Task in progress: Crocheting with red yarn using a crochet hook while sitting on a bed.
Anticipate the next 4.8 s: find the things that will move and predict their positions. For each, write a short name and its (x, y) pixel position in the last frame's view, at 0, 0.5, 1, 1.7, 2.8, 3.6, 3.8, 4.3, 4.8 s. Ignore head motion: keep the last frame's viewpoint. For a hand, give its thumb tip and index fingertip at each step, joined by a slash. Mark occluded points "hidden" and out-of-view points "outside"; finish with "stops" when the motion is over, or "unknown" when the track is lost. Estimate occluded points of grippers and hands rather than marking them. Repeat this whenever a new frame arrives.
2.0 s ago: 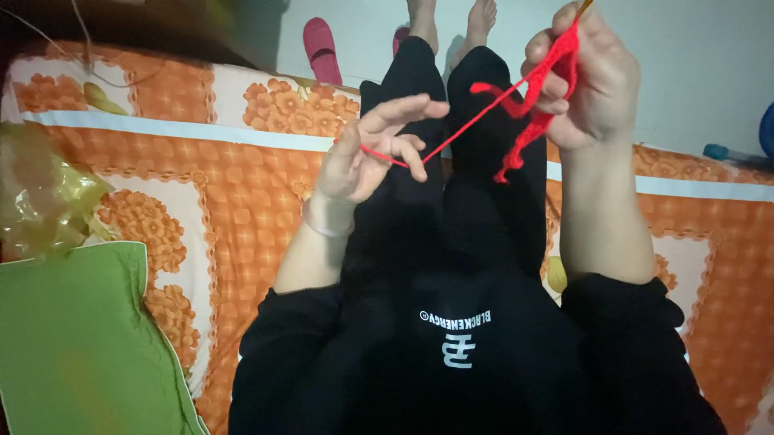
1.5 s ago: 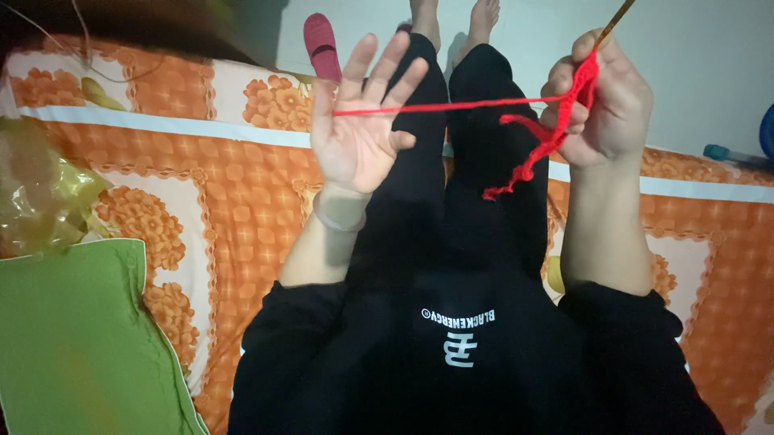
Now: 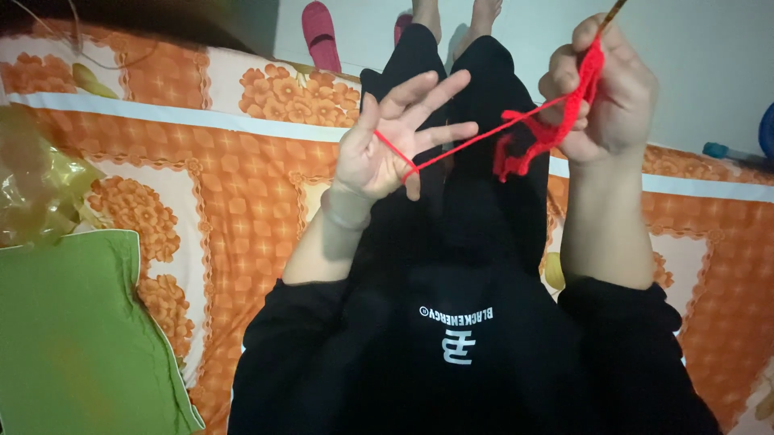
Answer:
gold crochet hook: (611, 17) (611, 11) (627, 10) (657, 26) (612, 22) (495, 99) (489, 112) (468, 150) (477, 136)
red crochet piece with yarn: (559, 121) (560, 116) (563, 113) (577, 137) (534, 137) (485, 158) (481, 164) (469, 192) (483, 156)
left hand: (372, 94)/(433, 79) (369, 105)/(434, 95) (373, 103)/(435, 79) (385, 197)/(392, 197) (425, 142)/(502, 130) (372, 104)/(419, 29) (373, 96)/(401, 34) (390, 101)/(416, 44) (470, 157)/(479, 108)
right hand: (592, 44)/(582, 47) (590, 35)/(588, 36) (612, 30)/(600, 36) (629, 60)/(603, 76) (592, 55)/(564, 68) (512, 120)/(495, 119) (512, 132)/(493, 131) (490, 158)/(474, 163) (516, 128)/(501, 128)

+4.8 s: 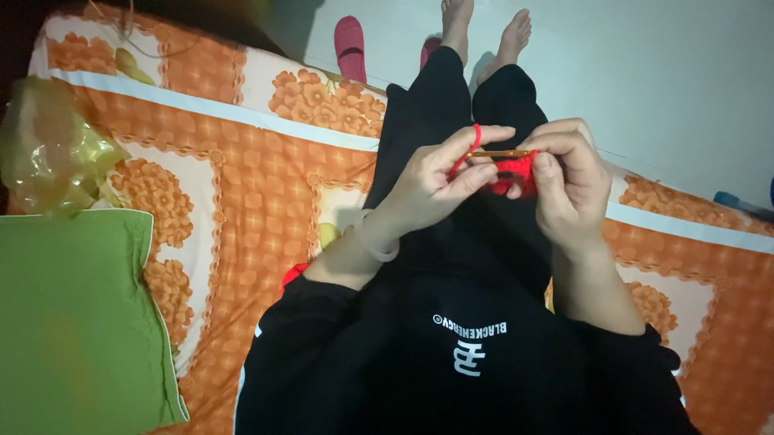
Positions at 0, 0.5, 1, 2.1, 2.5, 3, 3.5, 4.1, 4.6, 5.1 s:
gold crochet hook: (505, 153) (551, 150) (575, 147) (527, 124) (483, 136) (478, 147) (461, 128) stops
red crochet piece with yarn: (510, 173) (522, 181) (520, 188) (507, 169) (496, 164) (492, 171) (485, 164) (482, 166) (475, 167) (475, 168)
left hand: (498, 172)/(512, 126) (435, 111)/(449, 65) (465, 137)/(458, 73) (459, 131)/(487, 101) (483, 150)/(461, 79) (489, 167)/(434, 71) (488, 160)/(419, 69) (482, 154)/(423, 62) (479, 140)/(423, 55) (481, 141)/(428, 55)
right hand: (546, 150)/(529, 148) (557, 153)/(541, 155) (560, 155)/(540, 155) (541, 141)/(530, 137) (524, 147)/(512, 139) (516, 154)/(506, 148) (509, 152)/(508, 140) (496, 155)/(500, 144) (492, 152)/(493, 141) (496, 151)/(494, 140)

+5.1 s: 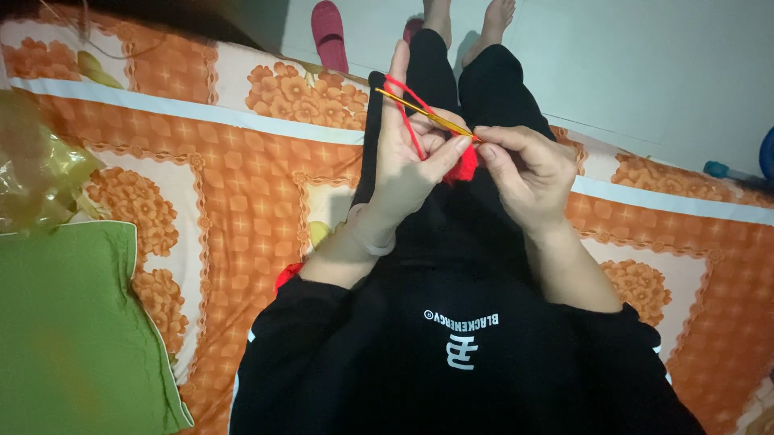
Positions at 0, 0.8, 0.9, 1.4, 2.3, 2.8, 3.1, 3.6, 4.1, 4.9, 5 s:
gold crochet hook: (447, 124) (474, 130) (480, 139) (464, 132) (485, 126) (480, 138) (477, 141) (468, 128) (506, 139) (490, 137) (493, 143)
red crochet piece with yarn: (462, 163) (457, 141) (463, 145) (466, 145) (473, 136) (473, 131) (461, 129) (456, 142) (459, 144) (445, 147) (453, 155)
left hand: (466, 136)/(404, 46) (449, 132)/(375, 40) (453, 136)/(382, 42) (462, 151)/(406, 54) (459, 139)/(396, 51) (468, 160)/(435, 72) (473, 156)/(436, 75) (475, 132)/(410, 48) (472, 135)/(397, 52) (455, 137)/(408, 64) (463, 144)/(423, 69)
right hand: (482, 144)/(479, 132) (516, 139)/(512, 132) (501, 154)/(501, 130) (487, 151)/(472, 128) (509, 149)/(494, 129) (504, 161)/(486, 137) (500, 162)/(484, 140) (498, 143)/(486, 126) (417, 191)/(425, 202) (535, 209)/(529, 195) (508, 170)/(522, 117)

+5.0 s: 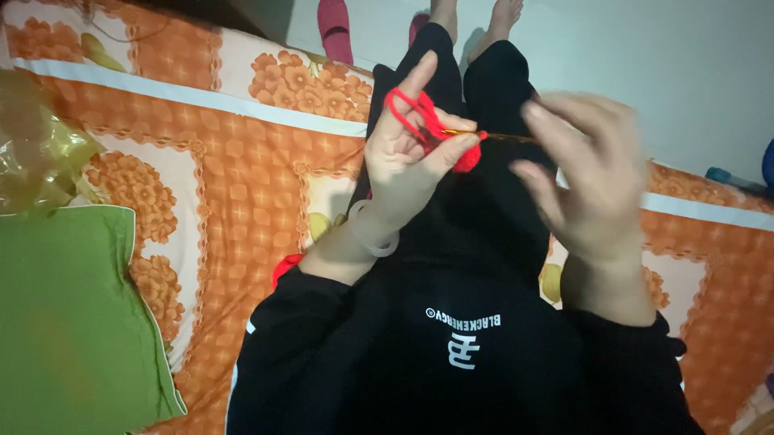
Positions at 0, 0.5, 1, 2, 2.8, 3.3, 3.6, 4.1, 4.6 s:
gold crochet hook: (501, 137) (519, 109) (503, 134) (498, 131) (494, 130) (498, 154) (522, 154) (546, 153) (535, 166)
red crochet piece with yarn: (460, 147) (499, 124) (490, 156) (473, 147) (465, 146) (463, 149) (469, 148) (462, 148) (469, 156)
left hand: (470, 136)/(432, 59) (467, 149)/(460, 82) (481, 142)/(455, 59) (482, 144)/(456, 67) (475, 149)/(451, 69) (473, 141)/(449, 66) (465, 131)/(432, 55) (484, 146)/(443, 70) (484, 153)/(449, 78)
right hand: (515, 163)/(532, 110) (545, 122)/(532, 107) (527, 144)/(507, 128) (518, 150)/(503, 128) (507, 156)/(499, 131) (519, 173)/(504, 141) (498, 172)/(508, 112) (509, 151)/(510, 138) (492, 166)/(499, 151)

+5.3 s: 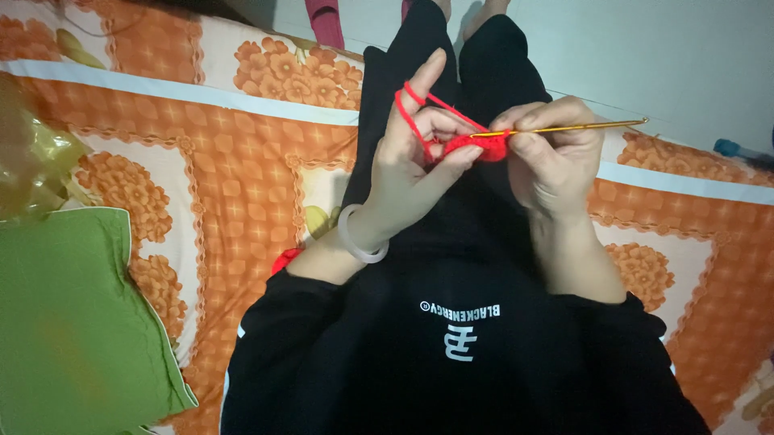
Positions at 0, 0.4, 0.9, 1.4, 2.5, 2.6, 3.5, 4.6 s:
gold crochet hook: (559, 128) (562, 126) (560, 129) (567, 130) (542, 189) (545, 186) (515, 154) (467, 127)
red crochet piece with yarn: (476, 146) (472, 145) (463, 144) (464, 143) (456, 140) (455, 139) (450, 132) (456, 135)
left hand: (476, 148)/(438, 62) (467, 142)/(431, 60) (461, 139)/(441, 58) (460, 137)/(440, 60) (462, 142)/(417, 70) (465, 139)/(418, 73) (453, 130)/(400, 54) (452, 141)/(403, 72)
right hand: (514, 136)/(524, 128) (518, 130)/(524, 122) (515, 137)/(522, 129) (518, 135)/(523, 126) (490, 155)/(506, 157) (494, 154)/(508, 156) (463, 154)/(479, 95) (488, 142)/(484, 114)

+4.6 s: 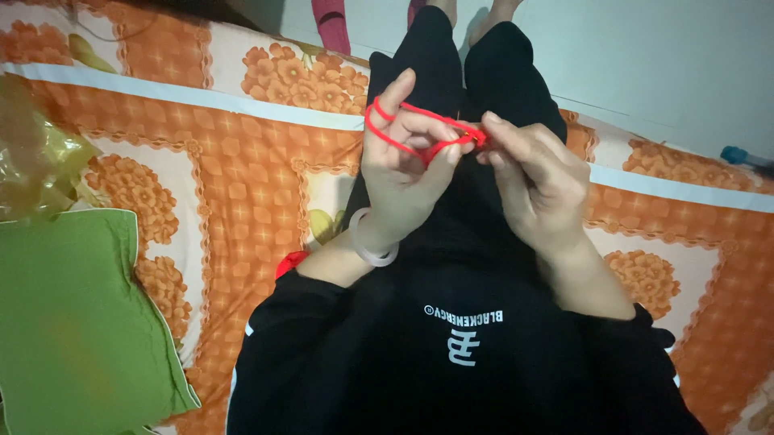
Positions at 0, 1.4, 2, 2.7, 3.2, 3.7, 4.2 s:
red crochet piece with yarn: (462, 141) (457, 145) (454, 144) (439, 129) (459, 146) (449, 146) (444, 148)
left hand: (457, 147)/(410, 79) (466, 152)/(422, 92) (472, 148)/(411, 93) (478, 162)/(468, 150) (469, 162)/(461, 122) (456, 148)/(448, 109) (454, 145)/(443, 97)
right hand: (493, 149)/(489, 121) (487, 156)/(482, 121) (488, 149)/(477, 119) (494, 145)/(487, 119) (500, 141)/(493, 143) (507, 142)/(489, 142) (508, 142)/(481, 137)

